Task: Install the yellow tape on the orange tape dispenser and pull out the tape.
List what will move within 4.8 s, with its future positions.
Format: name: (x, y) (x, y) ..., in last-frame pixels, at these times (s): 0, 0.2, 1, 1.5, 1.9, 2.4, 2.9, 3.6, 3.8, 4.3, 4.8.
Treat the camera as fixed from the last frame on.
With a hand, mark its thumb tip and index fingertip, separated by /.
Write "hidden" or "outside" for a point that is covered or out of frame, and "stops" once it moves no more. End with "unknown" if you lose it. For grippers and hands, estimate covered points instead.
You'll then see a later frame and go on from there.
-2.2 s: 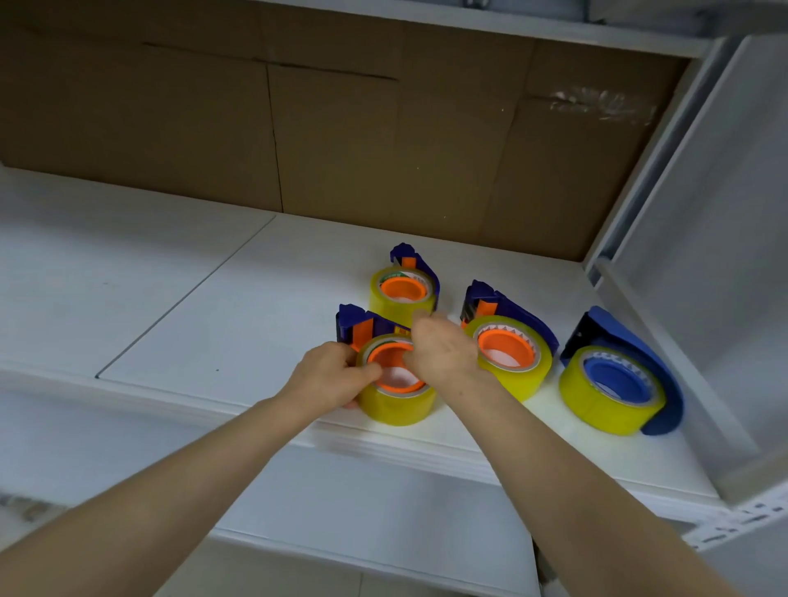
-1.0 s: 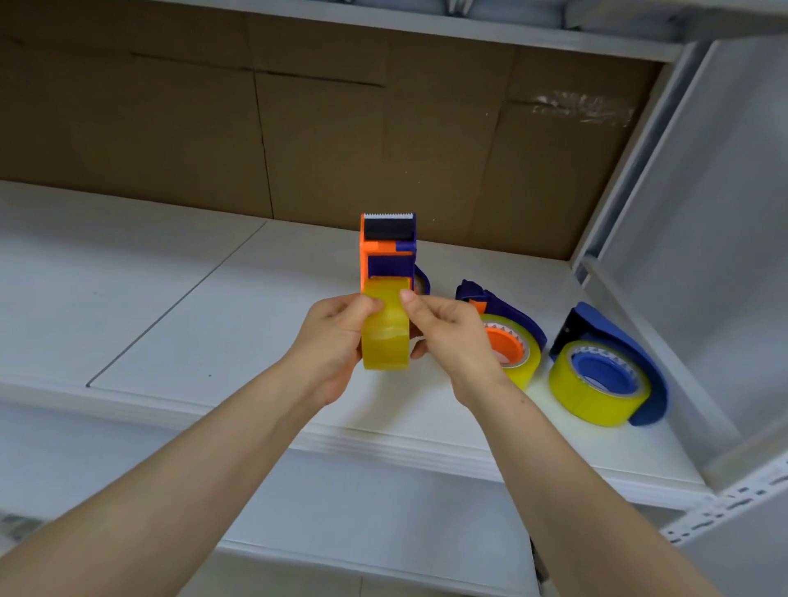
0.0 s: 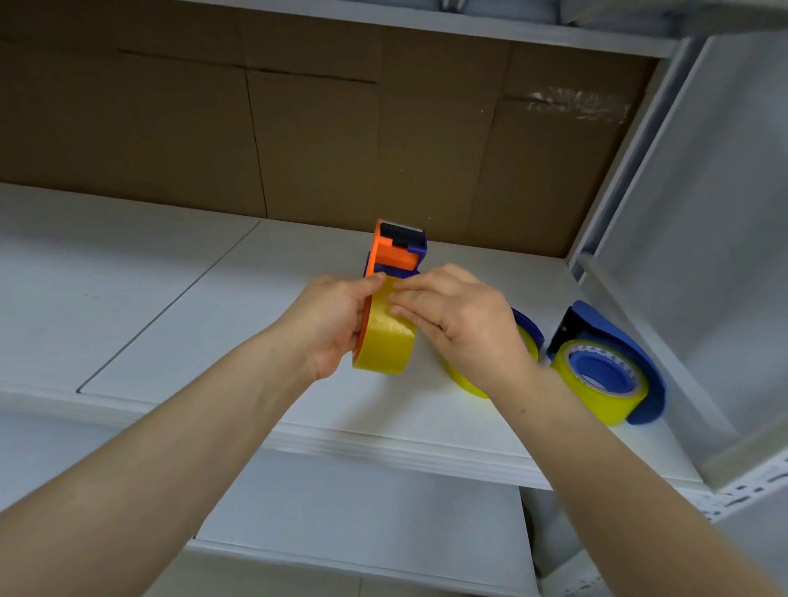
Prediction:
orange and blue tape dispenser: (395, 252) (403, 253) (405, 237) (381, 227) (310, 212) (404, 221) (397, 220) (425, 240) (434, 243) (447, 255) (453, 258)
yellow tape roll: (385, 327) (387, 330) (404, 312) (408, 287) (450, 274) (430, 309) (418, 292) (416, 306) (419, 311) (423, 320) (430, 329)
left hand: (386, 275)/(400, 286) (387, 275)/(413, 285) (417, 307)/(423, 279) (391, 261)/(411, 252) (335, 243)/(339, 232) (430, 315)/(432, 284) (443, 333)/(423, 269) (436, 338)/(438, 280) (440, 325)/(445, 287) (444, 322)/(452, 291) (456, 310)/(463, 311)
right hand: (397, 314)/(394, 301) (400, 295)/(407, 302) (426, 251)/(424, 260) (376, 329)/(408, 270) (425, 312)/(452, 245) (447, 284)/(430, 242) (417, 278)/(440, 258) (425, 272)/(442, 255) (436, 267)/(436, 260) (441, 273)/(446, 264) (464, 279)/(460, 277)

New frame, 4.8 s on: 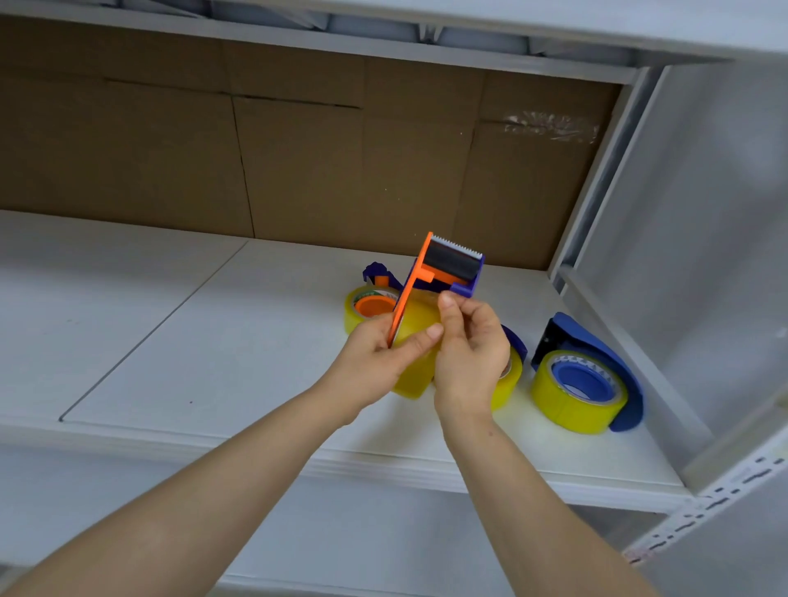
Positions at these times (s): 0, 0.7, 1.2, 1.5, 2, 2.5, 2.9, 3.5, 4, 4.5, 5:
orange and blue tape dispenser: (435, 276) (446, 270) (430, 274) (428, 270) (426, 249) (428, 270) (427, 273) (423, 282) (417, 287) (417, 294) (425, 298)
yellow tape roll: (415, 345) (432, 343) (416, 347) (417, 345) (416, 323) (400, 333) (405, 344) (402, 354) (397, 357) (395, 363) (398, 367)
left hand: (438, 326)/(446, 326) (448, 323)/(457, 324) (444, 296)/(429, 326) (443, 357)/(447, 335) (448, 326)/(435, 313) (431, 311)/(421, 326) (427, 320)/(433, 326) (412, 294)/(425, 328) (422, 301)/(420, 327) (429, 302)/(420, 339) (440, 320)/(426, 344)
right hand: (446, 296)/(442, 294) (465, 287)/(463, 281) (441, 299)/(437, 256) (424, 291)/(426, 264) (426, 275)/(427, 281) (457, 235)/(455, 240) (441, 251)/(469, 251) (446, 252)/(455, 250) (433, 252)/(437, 250) (415, 273)/(430, 249) (421, 276)/(431, 252)

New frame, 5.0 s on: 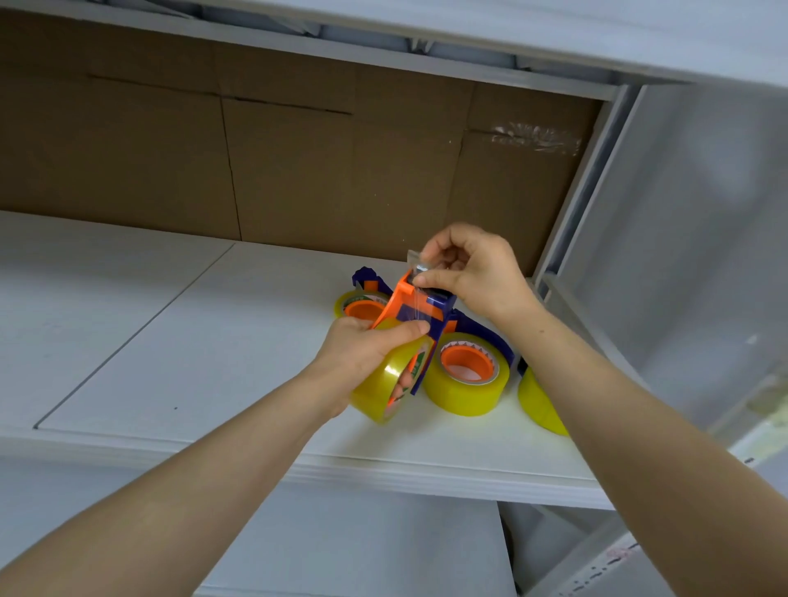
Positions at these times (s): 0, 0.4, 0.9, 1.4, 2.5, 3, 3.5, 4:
orange and blue tape dispenser: (417, 304) (417, 310) (417, 305) (410, 317) (417, 320) (422, 324) (424, 323) (435, 304)
yellow tape roll: (390, 372) (392, 377) (393, 372) (385, 383) (387, 390) (387, 390) (392, 386) (406, 361)
left hand: (432, 325)/(418, 349) (421, 328)/(419, 353) (425, 327)/(426, 343) (422, 314)/(406, 357) (413, 323)/(407, 355) (415, 321)/(406, 357) (416, 315)/(414, 359) (437, 336)/(438, 342)
right hand: (413, 282)/(424, 258) (408, 278)/(423, 269) (414, 278)/(430, 271) (408, 283)/(423, 278) (426, 278)/(436, 281) (423, 268)/(448, 248) (435, 275)/(442, 277) (459, 251)/(467, 252)

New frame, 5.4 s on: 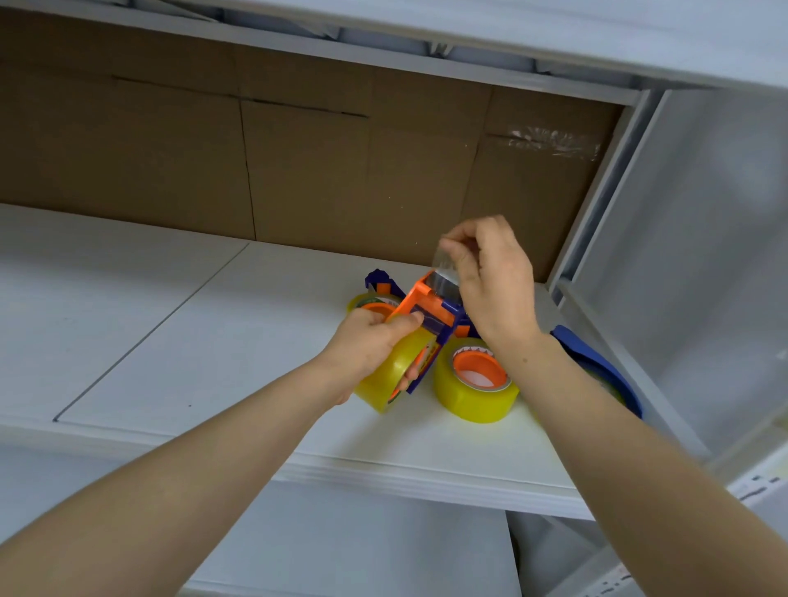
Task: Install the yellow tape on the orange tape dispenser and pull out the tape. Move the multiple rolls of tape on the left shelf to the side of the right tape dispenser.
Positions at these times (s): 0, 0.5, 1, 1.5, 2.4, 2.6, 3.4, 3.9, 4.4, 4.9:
orange and blue tape dispenser: (428, 308) (440, 309) (424, 299) (413, 301) (387, 290) (376, 285) (496, 258) (493, 301) (493, 305) (494, 299)
yellow tape roll: (395, 366) (402, 370) (387, 360) (381, 362) (381, 358) (379, 348) (507, 288) (511, 326) (517, 330) (496, 317)
small blue dispenser with yellow tape: (373, 303) (373, 303) (373, 303) (373, 303) hidden hidden (384, 313) (407, 305) (424, 306) (442, 302)
left hand: (427, 315)/(425, 345) (423, 326)/(423, 354) (396, 322)/(396, 347) (394, 317)/(396, 342) (369, 304)/(379, 329) (357, 303)/(380, 318) (405, 341)/(358, 302) (437, 315)/(404, 296) (416, 323)/(396, 286) (97, 366)/(97, 326)
right hand: (448, 237)/(450, 237) (464, 260)/(474, 264) (432, 294)/(416, 287) (421, 247)/(407, 272) (432, 268)/(418, 289) (377, 350)/(391, 331) (523, 283)/(528, 286) (519, 321)/(527, 314) (503, 292)/(506, 288) (200, 326)/(217, 318)

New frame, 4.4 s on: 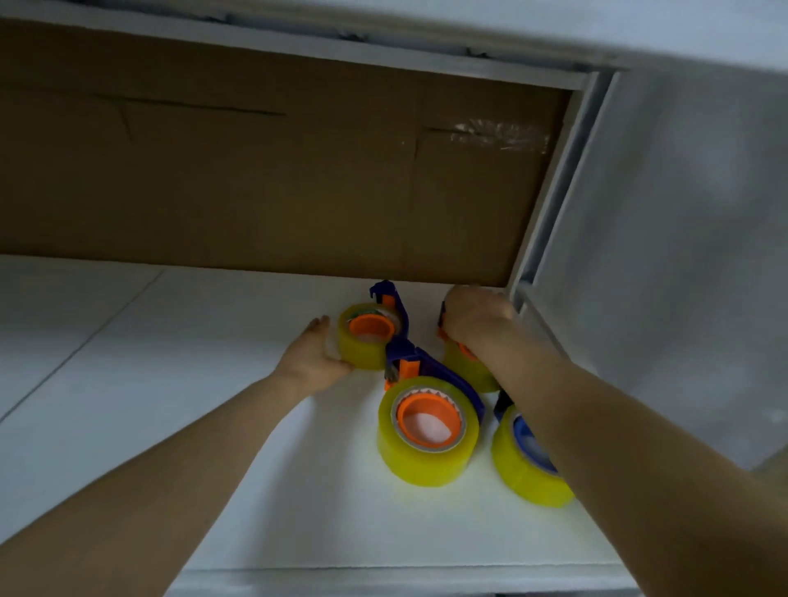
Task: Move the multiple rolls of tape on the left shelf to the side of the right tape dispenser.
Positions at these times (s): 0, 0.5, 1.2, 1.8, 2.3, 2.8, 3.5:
yellow tape roll: (470, 363) (445, 351) stops
small blue dispenser with yellow tape: (372, 330) (394, 321) stops
clear whitish tape roll: hidden outside outside outside outside outside (216, 410)
pale yellow tape roll: hidden outside outside outside outside outside (241, 349)
brown tape roll: hidden outside outside outside outside outside (305, 450)
clear tape roll with green core: hidden outside outside outside outside outside (296, 375)
left hand: (354, 364)/(331, 318) outside outside outside outside outside (227, 376)/(242, 363)
right hand: (453, 317)/(458, 310) (51, 414)/(84, 393) outside outside outside outside (301, 401)/(308, 393)

